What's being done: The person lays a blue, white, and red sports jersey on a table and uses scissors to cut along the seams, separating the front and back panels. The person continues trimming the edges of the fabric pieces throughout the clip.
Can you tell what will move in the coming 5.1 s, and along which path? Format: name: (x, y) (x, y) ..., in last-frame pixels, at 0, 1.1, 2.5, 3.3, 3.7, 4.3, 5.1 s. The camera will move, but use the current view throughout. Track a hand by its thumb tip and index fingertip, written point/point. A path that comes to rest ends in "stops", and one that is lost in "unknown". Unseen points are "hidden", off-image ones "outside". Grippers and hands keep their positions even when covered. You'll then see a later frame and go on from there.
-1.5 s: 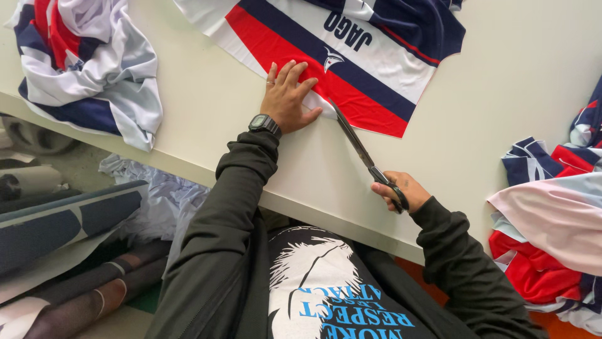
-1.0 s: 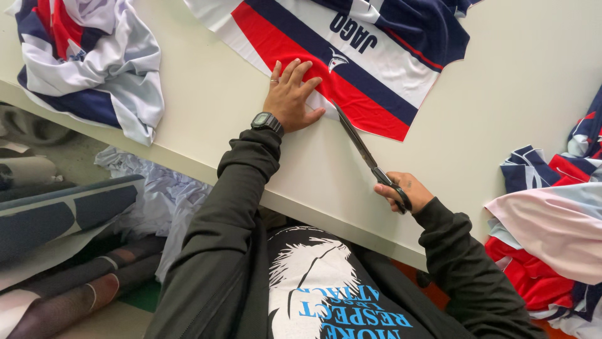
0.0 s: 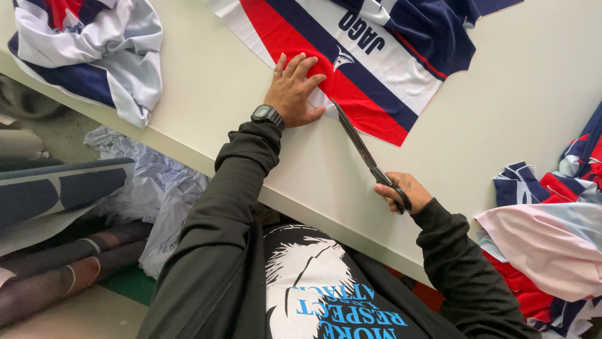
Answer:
large black scissors: (372, 165) (377, 160) (372, 135) (367, 121) (368, 118) (363, 109) (365, 103)
navy, white and red JAGO jersey panel: (361, 42) (363, 36) (360, 28) (357, 24) stops
left hand: (321, 108)/(322, 78) (319, 110)/(303, 70) (321, 107)/(281, 73) stops
right hand: (374, 186)/(383, 193) (380, 182)/(393, 186) (379, 153)/(393, 158) (374, 137)/(390, 142) (377, 135)/(393, 137) (373, 123)/(389, 127) (375, 120)/(389, 120)

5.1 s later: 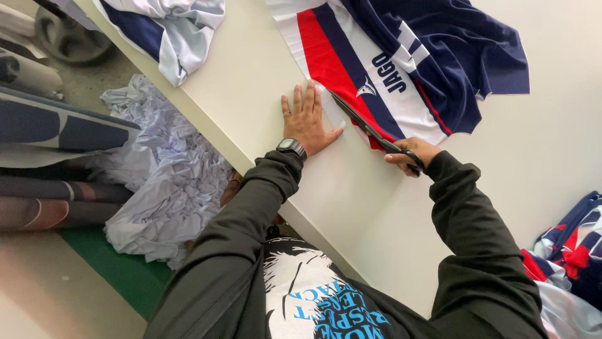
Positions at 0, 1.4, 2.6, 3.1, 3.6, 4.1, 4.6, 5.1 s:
large black scissors: (380, 139) (433, 130) (378, 204) (361, 198) (351, 192) (338, 198) (331, 187) (328, 177)
navy, white and red JAGO jersey panel: (397, 70) (397, 71) (402, 146) (409, 153) (416, 157) (407, 142) (402, 140) (399, 137)
small white fabric scrap: hidden (334, 113) (342, 88) (342, 88) (332, 123) (320, 113) (333, 106) (322, 110)
left hand: (341, 129)/(315, 88) (336, 134)/(312, 89) (386, 72)/(397, 48) (301, 103)/(301, 85) (314, 113)/(305, 121) (344, 96)/(353, 88) (329, 106)/(338, 83) (321, 111)/(339, 87)
right hand: (385, 157)/(397, 162) (425, 148)/(435, 146) (342, 217)/(364, 225) (330, 220)/(344, 220) (326, 219)/(330, 220) (326, 223)/(322, 225) (319, 208)/(317, 215) (321, 200)/(318, 209)

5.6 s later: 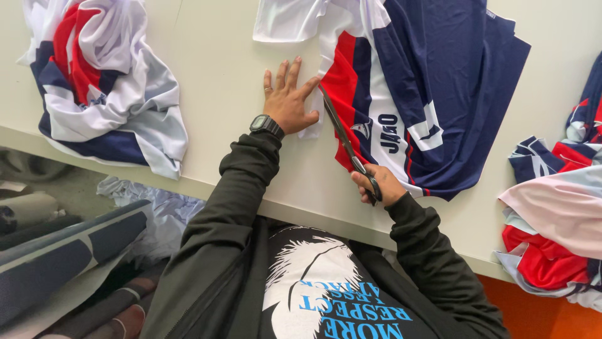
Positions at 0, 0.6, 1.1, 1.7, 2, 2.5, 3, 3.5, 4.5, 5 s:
large black scissors: (351, 153) (351, 152) (355, 149) (354, 147) (353, 147) (384, 162) (501, 179) (473, 185) (360, 258) (363, 257)
navy, white and red JAGO jersey panel: (400, 96) (396, 97) (396, 97) (393, 93) (393, 92) (398, 86) (398, 116) (413, 133) (404, 163) (398, 163)
small white fabric scrap: (311, 124) (309, 127) (308, 129) (305, 130) (305, 130) (288, 144) (246, 216) (246, 216) hidden hidden
left hand: (313, 116)/(319, 77) (312, 117)/(316, 78) (312, 117)/(317, 78) (311, 119)/(314, 80) (311, 121)/(314, 79) (284, 142)/(285, 130) (301, 128)/(298, 123) (283, 97)/(280, 65) (322, 184)/(323, 160) (319, 186)/(317, 161)
right hand: (353, 173)/(357, 183) (351, 172)/(360, 182) (356, 171)/(366, 180) (355, 168)/(362, 175) (355, 168)/(365, 175) (374, 192)/(389, 185) (475, 211)/(498, 215) (449, 211)/(477, 208) (364, 295)/(367, 292) (366, 291)/(372, 290)

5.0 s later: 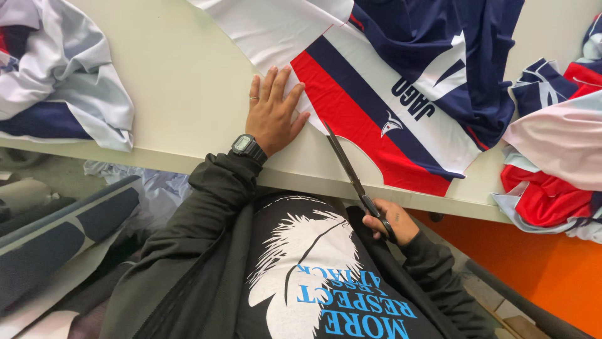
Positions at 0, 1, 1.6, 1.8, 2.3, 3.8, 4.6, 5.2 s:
large black scissors: (358, 186) (357, 190) (356, 190) (356, 190) (354, 186) (349, 179) (344, 167) (340, 167)
navy, white and red JAGO jersey panel: (390, 75) (388, 77) (387, 77) (387, 77) (385, 77) (386, 73) (380, 68) (377, 69)
left hand: (306, 113)/(301, 84) (304, 115)/(297, 87) (303, 116)/(296, 89) (302, 116)/(296, 88) (317, 136)/(310, 131) (318, 137)/(310, 139) (317, 139)/(309, 142) (298, 125)/(292, 106)
right hand: (363, 218)/(369, 218) (360, 217)/(367, 219) (358, 218)/(364, 220) (357, 218)/(364, 220) (361, 216)/(364, 218) (352, 204)/(357, 209) (343, 191)/(352, 198) (340, 190)/(349, 199)

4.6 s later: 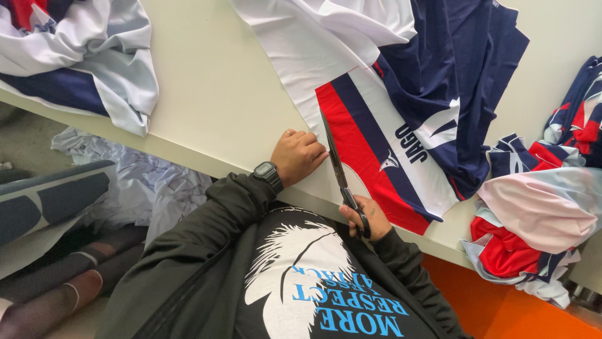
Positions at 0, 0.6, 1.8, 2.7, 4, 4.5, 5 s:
large black scissors: (343, 185) (340, 183) (335, 161) (386, 164) hidden outside (394, 39)
navy, white and red JAGO jersey panel: (395, 102) (393, 101) (392, 94) (383, 55) outside outside outside
left hand: (326, 154)/(317, 155) (310, 138)/(309, 119) (310, 139)/(309, 121) outside unknown
right hand: (340, 206)/(345, 214) (338, 206)/(343, 216) (333, 184)/(335, 194) (363, 196)/(383, 190) outside (491, 13)/(508, 11) (384, 76)/(411, 65)

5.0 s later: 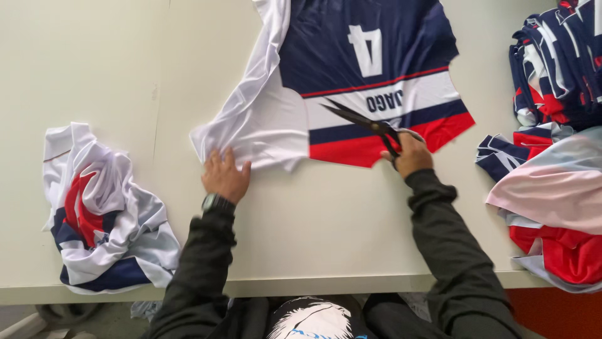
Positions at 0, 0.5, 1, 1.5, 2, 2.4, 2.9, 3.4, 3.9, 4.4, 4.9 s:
large black scissors: (374, 125) (409, 147) (381, 236) (370, 230) (365, 216) (365, 215) (365, 212) (363, 213) (362, 201) (361, 190) (361, 191)
navy, white and red JAGO jersey panel: (348, 85) (378, 113) (358, 111) (351, 127) (350, 127) (347, 125) (344, 125) (343, 124) stops
left hand: (249, 163)/(227, 147) (287, 153)/(271, 130) (341, 188)/(344, 170) (345, 182)/(342, 175) (343, 177)/(341, 175) (343, 176)/(340, 175) stops
right hand: (382, 154)/(399, 137) (411, 180)/(433, 166) (386, 262)/(382, 268) (372, 251)/(372, 263) (364, 232)/(363, 246) (363, 231)/(364, 244) (364, 230)/(367, 247) (361, 231)/(366, 247) (363, 217)/(365, 235) (360, 205)/(364, 224) (359, 206)/(366, 224)

